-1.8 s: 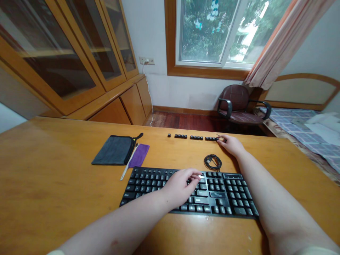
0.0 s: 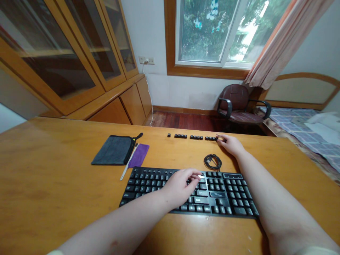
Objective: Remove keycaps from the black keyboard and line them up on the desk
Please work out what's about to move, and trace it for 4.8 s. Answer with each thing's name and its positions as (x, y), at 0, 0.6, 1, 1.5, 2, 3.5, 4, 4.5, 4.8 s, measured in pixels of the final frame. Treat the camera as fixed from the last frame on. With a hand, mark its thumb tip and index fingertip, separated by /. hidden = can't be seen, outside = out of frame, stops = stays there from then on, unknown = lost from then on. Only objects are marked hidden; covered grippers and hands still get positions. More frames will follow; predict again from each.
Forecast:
metal keycap puller: (221, 138) (223, 137) (226, 134) (226, 136) (234, 137) (208, 171) (209, 173) (221, 165) (218, 165)
black keyboard: (188, 192) (188, 192) (188, 192) (184, 193) (179, 194) stops
left hand: (198, 180)/(202, 176) (197, 181)/(201, 181) (198, 183)/(202, 182) (205, 203)/(208, 185) (207, 207)/(208, 182) (207, 207)/(209, 186) (207, 207)/(210, 186) (206, 205)/(209, 184) (199, 185)/(198, 169)
right hand: (218, 141)/(218, 137) (220, 139)/(219, 136) (224, 135)/(221, 135) (223, 136)/(220, 137) (227, 141)/(224, 141) (195, 178)/(198, 179) (198, 179)/(198, 180) (206, 165)/(208, 170) (209, 164)/(205, 168)

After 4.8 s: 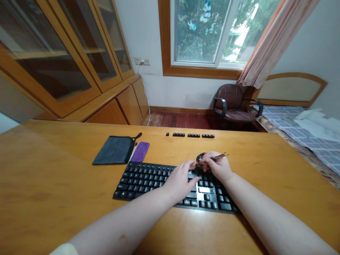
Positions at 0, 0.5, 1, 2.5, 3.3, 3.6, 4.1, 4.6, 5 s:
black keycap: (195, 168) (190, 166) (190, 165) (215, 140) (221, 143) (219, 137) stops
metal keycap puller: (214, 159) (211, 160) (208, 163) (222, 142) (226, 144) (222, 137) stops
left hand: (197, 178)/(196, 164) (191, 169)/(195, 165) (193, 169)/(196, 164) (189, 164)/(190, 157) (190, 165)/(190, 158) (190, 166)/(191, 158) stops
right hand: (205, 159)/(202, 163) (199, 162)/(198, 164) (197, 168)/(194, 166) (215, 144)/(217, 142) (220, 144)/(222, 143) (218, 138)/(221, 138) stops

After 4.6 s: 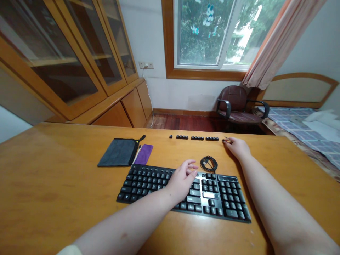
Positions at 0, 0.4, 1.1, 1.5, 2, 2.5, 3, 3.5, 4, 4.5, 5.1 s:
black keycap: (209, 176) (209, 176) (209, 176) (209, 176) (209, 176) (209, 176) (209, 176) (209, 176) hidden hidden (201, 176)
metal keycap puller: (228, 140) (227, 140) (226, 140) (225, 140) (226, 141) (226, 141) (226, 140) (225, 140) (213, 164) (206, 170) (219, 173)
black keyboard: (183, 191) (183, 191) (183, 191) (183, 191) (183, 191) (183, 191) (183, 191) (182, 191) (175, 194) stops
left hand: (195, 172)/(195, 163) (195, 172)/(195, 163) (195, 172)/(196, 163) (195, 172)/(196, 164) (195, 173)/(196, 164) (195, 173)/(197, 164) (196, 173)/(198, 165) (209, 204)/(214, 184) (207, 200)/(209, 185) (208, 201)/(211, 182) (208, 201)/(211, 180)
right hand: (224, 142)/(226, 141) (224, 142)/(224, 139) (223, 142)/(223, 139) (223, 142)/(223, 139) (223, 142)/(223, 139) (223, 142)/(223, 139) (223, 141)/(223, 139) (222, 135)/(217, 141) (205, 162)/(206, 169) (196, 173)/(201, 177) (207, 172)/(206, 176)

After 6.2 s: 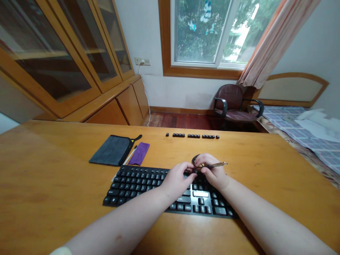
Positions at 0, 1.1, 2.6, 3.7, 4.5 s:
black keycap: (194, 171) (191, 167) (222, 144) (224, 143) (223, 140)
metal keycap puller: (212, 166) (211, 166) (227, 145) (228, 140) (228, 142)
left hand: (195, 175)/(196, 170) (193, 170)/(195, 166) (188, 164)/(189, 161) stops
right hand: (202, 172)/(197, 169) (197, 168)/(196, 172) (222, 146)/(224, 143) (223, 144)/(226, 144) (225, 143)/(225, 141)

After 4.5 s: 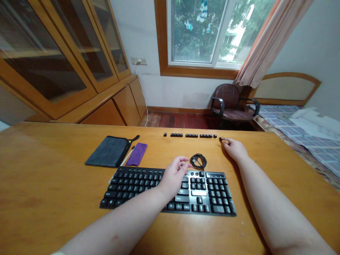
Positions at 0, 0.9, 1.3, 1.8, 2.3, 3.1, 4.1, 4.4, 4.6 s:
metal keycap puller: (226, 141) (223, 140) (223, 139) (221, 140) (233, 142) (210, 165) (202, 171) stops
left hand: (188, 164)/(188, 162) (188, 164)/(189, 162) (188, 165)/(189, 162) (188, 166)/(190, 162) (198, 183)/(203, 179) (203, 204)/(204, 183) (193, 199)/(192, 178) (138, 150)/(130, 136) (137, 152)/(130, 141)
right hand: (223, 142)/(223, 140) (220, 141)/(221, 137) (220, 141)/(221, 134) (220, 141)/(219, 135) (239, 138)/(227, 139) (204, 165)/(206, 171) (196, 177)/(200, 179) (196, 177)/(202, 179) (196, 176)/(203, 180)

